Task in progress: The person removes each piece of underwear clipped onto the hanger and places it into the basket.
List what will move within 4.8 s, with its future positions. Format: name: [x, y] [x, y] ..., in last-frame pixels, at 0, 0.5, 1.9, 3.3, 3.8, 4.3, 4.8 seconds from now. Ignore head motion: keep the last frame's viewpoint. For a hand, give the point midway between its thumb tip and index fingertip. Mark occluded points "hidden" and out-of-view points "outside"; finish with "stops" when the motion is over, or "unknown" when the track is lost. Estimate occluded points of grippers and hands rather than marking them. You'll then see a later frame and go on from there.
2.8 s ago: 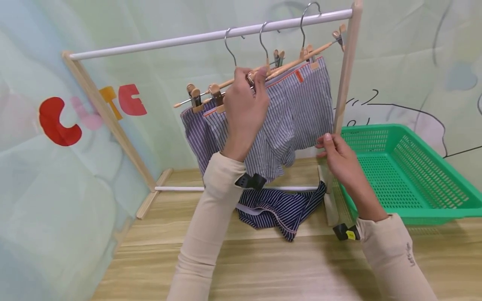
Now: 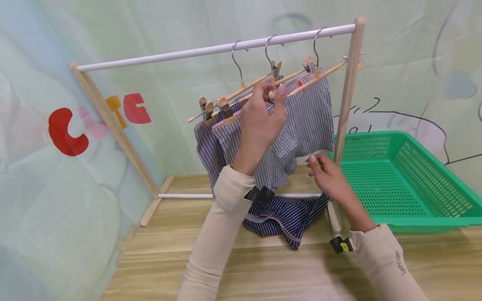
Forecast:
navy striped underwear: [287, 217] [287, 217] [287, 217] [282, 216] [282, 217] [281, 214] [287, 206]
left hand: [269, 89] [267, 92] [256, 128] [261, 134] [258, 137] [259, 142] [260, 145]
right hand: [299, 159] [298, 160] [297, 162] [282, 204] [286, 214] [293, 204] [298, 191]

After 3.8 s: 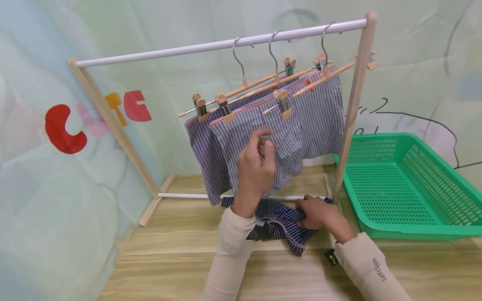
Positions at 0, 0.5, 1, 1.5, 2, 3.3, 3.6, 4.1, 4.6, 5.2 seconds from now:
navy striped underwear: [283, 221] [282, 217] [289, 210] [299, 205] [311, 198] [342, 179] [353, 177] [355, 174] [364, 171] [369, 172]
left hand: [260, 137] [261, 143] [262, 146] [262, 146] [262, 148] [262, 148] [263, 148] [259, 148] stops
right hand: [288, 217] [295, 207] [301, 194] [304, 187] [315, 176] [358, 156] [370, 151] [380, 150] [382, 145] [396, 151]

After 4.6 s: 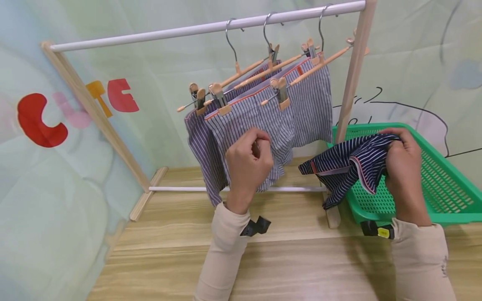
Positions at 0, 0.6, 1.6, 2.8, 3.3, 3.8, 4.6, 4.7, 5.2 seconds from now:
navy striped underwear: [357, 163] [361, 164] [355, 162] [372, 160] [378, 160] [381, 162] [379, 176] [379, 178] [377, 180]
left hand: [255, 141] [251, 141] [247, 139] [249, 141] [250, 141] [249, 140] [245, 139] [243, 138] [236, 132]
right hand: [375, 137] [388, 144] [373, 155] [398, 163] [406, 165] [412, 166] [394, 165] [392, 165] [389, 157]

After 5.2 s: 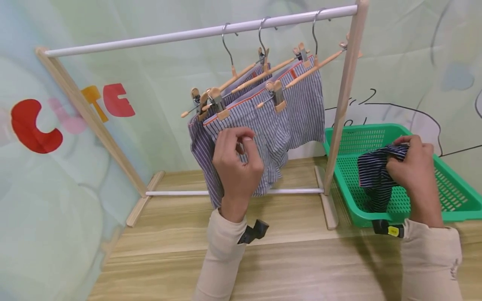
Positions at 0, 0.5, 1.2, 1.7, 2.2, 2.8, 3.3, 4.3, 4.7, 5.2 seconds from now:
left hand: [240, 136] [232, 130] [215, 128] [212, 126] [216, 119] [223, 106] [229, 106] [233, 101] stops
right hand: [382, 151] [375, 152] [369, 150] [367, 146] [366, 145] [350, 145] [343, 146] stops

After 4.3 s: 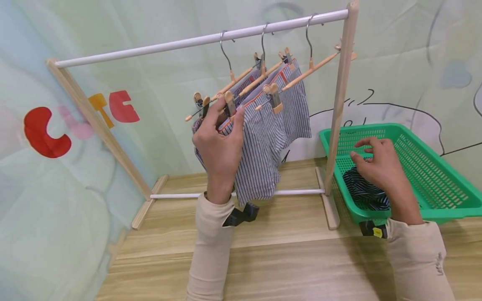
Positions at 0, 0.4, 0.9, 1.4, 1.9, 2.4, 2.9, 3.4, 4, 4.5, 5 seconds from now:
light gray striped underwear: [266, 130] [269, 125] [268, 125] [268, 127] [267, 132] [265, 137] [263, 141] [266, 147] [262, 155] [262, 162] [263, 169]
wooden clip hanger: [263, 77] [263, 70] [261, 69] [259, 72] [257, 80] [257, 88] [258, 96] [258, 103] [259, 110] [260, 117] [266, 126]
left hand: [226, 103] [225, 101] [222, 103] [221, 109] [220, 115] [219, 120] [219, 122] [216, 124] [211, 125] [206, 128] [208, 133]
right hand: [344, 150] [343, 150] [342, 150] [346, 141] [346, 141] [346, 141] [343, 141] [343, 142] [339, 142] stops

